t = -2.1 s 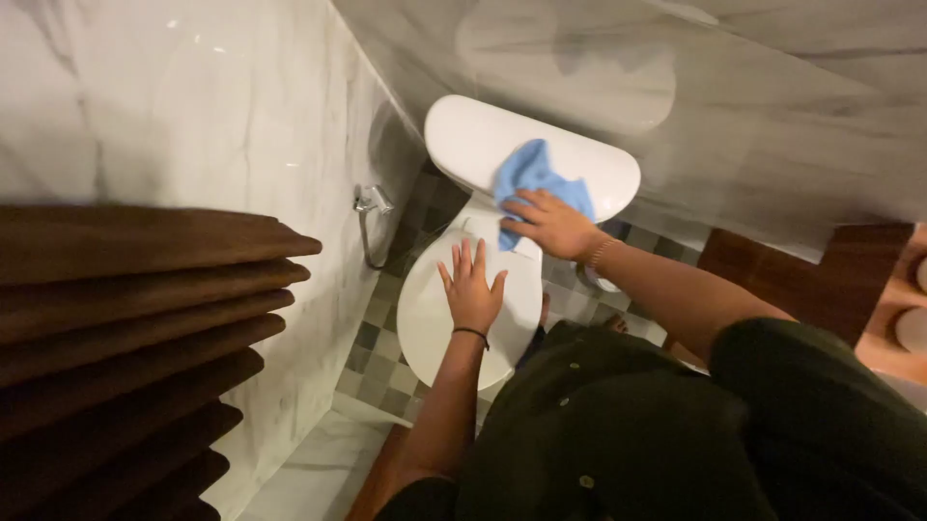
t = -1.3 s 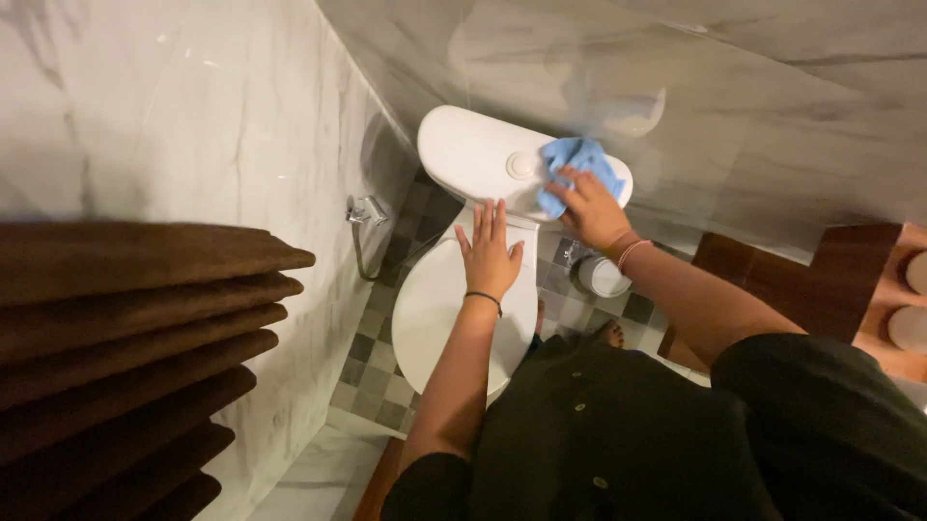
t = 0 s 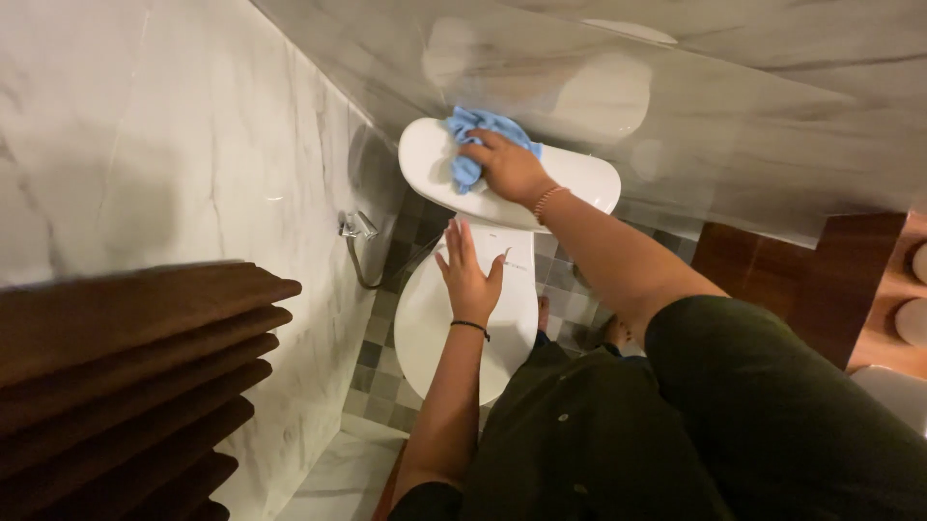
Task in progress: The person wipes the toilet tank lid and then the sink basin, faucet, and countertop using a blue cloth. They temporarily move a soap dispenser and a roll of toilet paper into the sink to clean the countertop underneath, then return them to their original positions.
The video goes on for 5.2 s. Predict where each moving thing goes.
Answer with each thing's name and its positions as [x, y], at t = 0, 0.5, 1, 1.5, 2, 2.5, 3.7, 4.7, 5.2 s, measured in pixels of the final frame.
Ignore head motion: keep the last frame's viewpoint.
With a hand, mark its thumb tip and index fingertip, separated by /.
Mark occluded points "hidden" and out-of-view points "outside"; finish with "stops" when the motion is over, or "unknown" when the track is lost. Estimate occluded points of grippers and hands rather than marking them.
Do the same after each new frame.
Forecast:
blue cloth: [482, 142] [599, 177] [599, 208] [706, 422] outside outside outside outside outside
left hand: [502, 258]/[462, 222] [521, 260]/[497, 217] [513, 266]/[492, 220] [579, 296]/[555, 256] [901, 478]/outside outside outside outside outside
right hand: [485, 161]/[459, 151] [592, 203]/[580, 181] [595, 238]/[592, 212] [710, 429]/[696, 392] outside outside outside outside outside

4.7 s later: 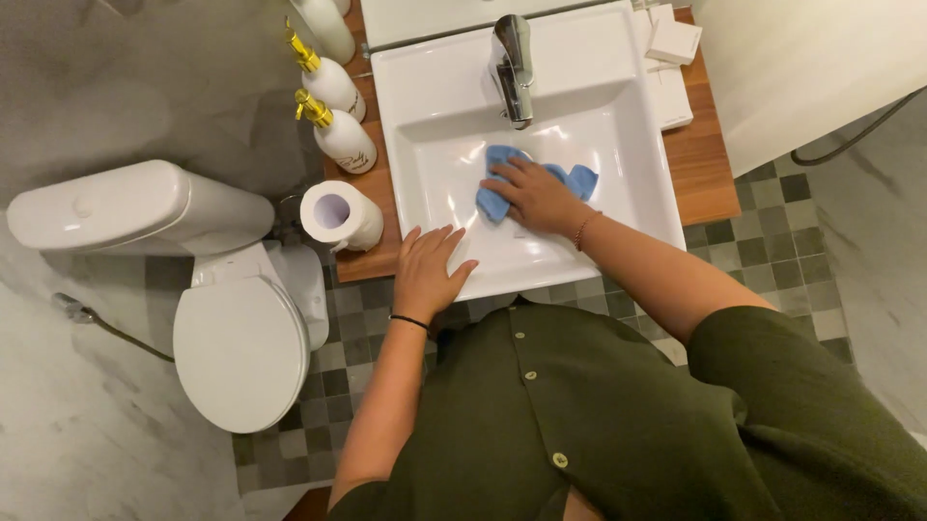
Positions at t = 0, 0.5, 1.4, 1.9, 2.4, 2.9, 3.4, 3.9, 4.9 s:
blue cloth: [521, 181] [492, 181] [567, 178] [602, 158] [690, 239] [505, 249] [466, 182] [575, 117] [607, 74]
left hand: [476, 263]/[461, 231] [476, 261]/[462, 236] [475, 260]/[462, 240] [474, 260]/[461, 238] [466, 248]/[461, 228] [474, 253]/[450, 206] [477, 264]/[447, 211] [481, 265]/[457, 212] [479, 270]/[473, 232]
right hand: [506, 205]/[482, 183] [477, 208]/[454, 186] [558, 207]/[542, 171] [603, 173]/[600, 142] [662, 213]/[670, 240] [521, 274]/[487, 264] [474, 197]/[441, 180] [605, 134]/[564, 102] [598, 98]/[610, 62]

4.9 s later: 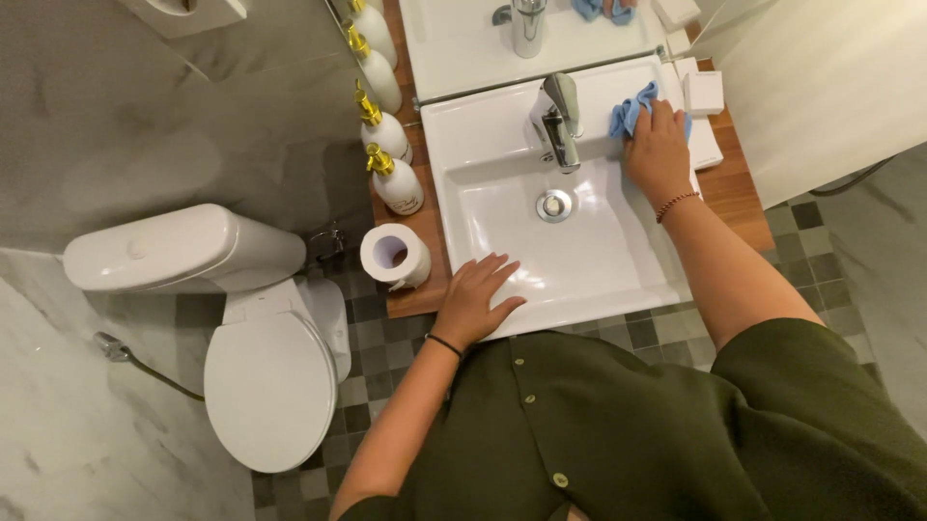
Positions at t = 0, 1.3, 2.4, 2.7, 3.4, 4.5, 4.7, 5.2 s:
blue cloth: [637, 116] [480, 141] [594, 195] [583, 161] [588, 232] [585, 243] [603, 235] [598, 174]
left hand: [525, 301]/[518, 264] [524, 298]/[519, 273] [521, 288]/[516, 264] [516, 288]/[511, 265] [529, 200]/[534, 194] [549, 245]/[559, 220] [555, 237]/[561, 215] [549, 185]/[551, 161]
right hand: [629, 137]/[640, 105] [434, 150]/[427, 119] [607, 188]/[613, 160] [586, 152]/[572, 147] [605, 245]/[599, 190] [611, 273]/[607, 268] [629, 225]/[589, 225] [639, 164]/[614, 147]

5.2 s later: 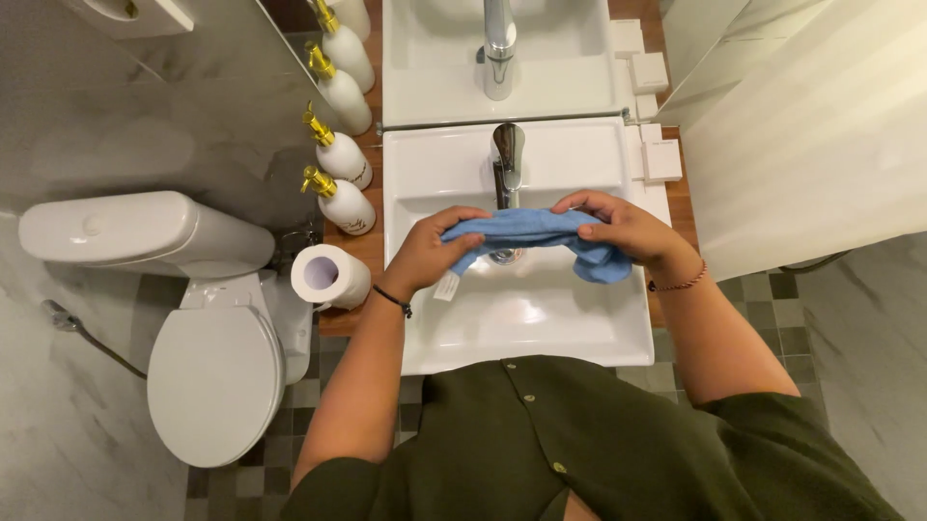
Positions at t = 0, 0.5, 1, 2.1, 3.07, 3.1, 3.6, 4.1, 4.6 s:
blue cloth: [533, 232] [527, 195] [529, 191] [520, 181] [515, 190] [515, 191] [517, 196] [553, 263] [533, 161]
left hand: [481, 235]/[488, 212] [478, 184]/[481, 171] [481, 179]/[481, 165] [484, 173]/[484, 176] [481, 177]/[475, 181] [481, 177]/[474, 180] [481, 187]/[472, 193] [548, 266]/[541, 245] [522, 224]/[516, 201]
right hand: [574, 228]/[557, 206] [558, 178]/[545, 169] [556, 176]/[547, 167] [540, 170]/[549, 165] [540, 175]/[549, 181] [540, 176]/[550, 184] [550, 191]/[558, 201] [561, 245]/[559, 202] [521, 169]/[528, 126]

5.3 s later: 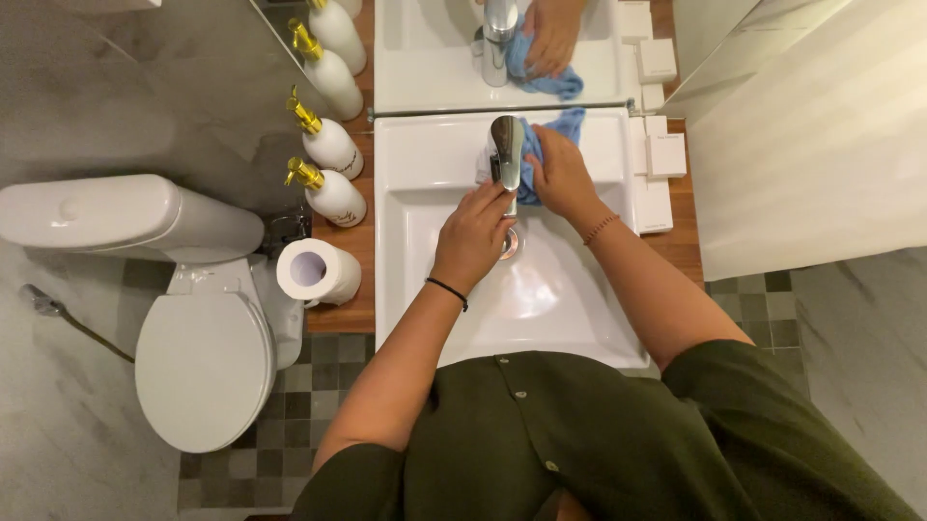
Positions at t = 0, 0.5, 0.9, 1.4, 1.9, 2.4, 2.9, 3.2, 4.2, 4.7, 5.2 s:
blue cloth: [539, 151] [558, 153] [588, 183] [496, 303] [416, 183] [444, 171] [416, 193] [428, 230] [452, 337] [559, 330] [562, 242]
left hand: [512, 219]/[514, 191] [454, 273]/[448, 239] [447, 301]/[442, 271] [438, 320]/[437, 300] [444, 321]/[443, 299] [441, 322]/[444, 306] [441, 317]/[444, 301] [439, 318]/[434, 308] [436, 309]/[426, 305] stops
right hand: [527, 153]/[529, 127] [526, 162]/[527, 132] [576, 182]/[578, 152] [483, 295]/[476, 268] [395, 190]/[374, 166] [416, 173]/[416, 140] [393, 205]/[375, 172] [410, 255]/[406, 211] [448, 343]/[449, 327] [553, 339]/[564, 323] [572, 257]/[568, 232]

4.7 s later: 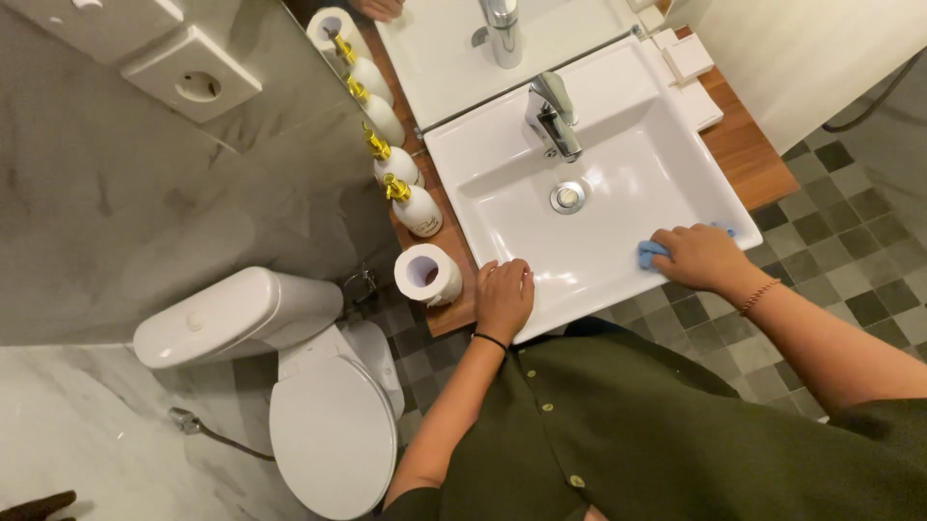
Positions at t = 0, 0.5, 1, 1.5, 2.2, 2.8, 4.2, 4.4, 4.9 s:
blue cloth: [656, 253] [623, 178] [600, 206] [610, 53] [626, 80] [580, 101] [677, 244] [673, 246] [628, 266]
left hand: [531, 275]/[526, 275] [531, 275]/[527, 275] [534, 278]/[529, 274] [550, 287]/[537, 277] [545, 288]/[533, 279] stops
right hand: [654, 262]/[657, 247] [638, 186]/[624, 166] [612, 213]/[592, 194] [613, 66]/[623, 41] [621, 82]/[637, 67] [585, 115]/[581, 89] [679, 256]/[681, 242] [675, 257]/[672, 242] [628, 279]/[622, 263]

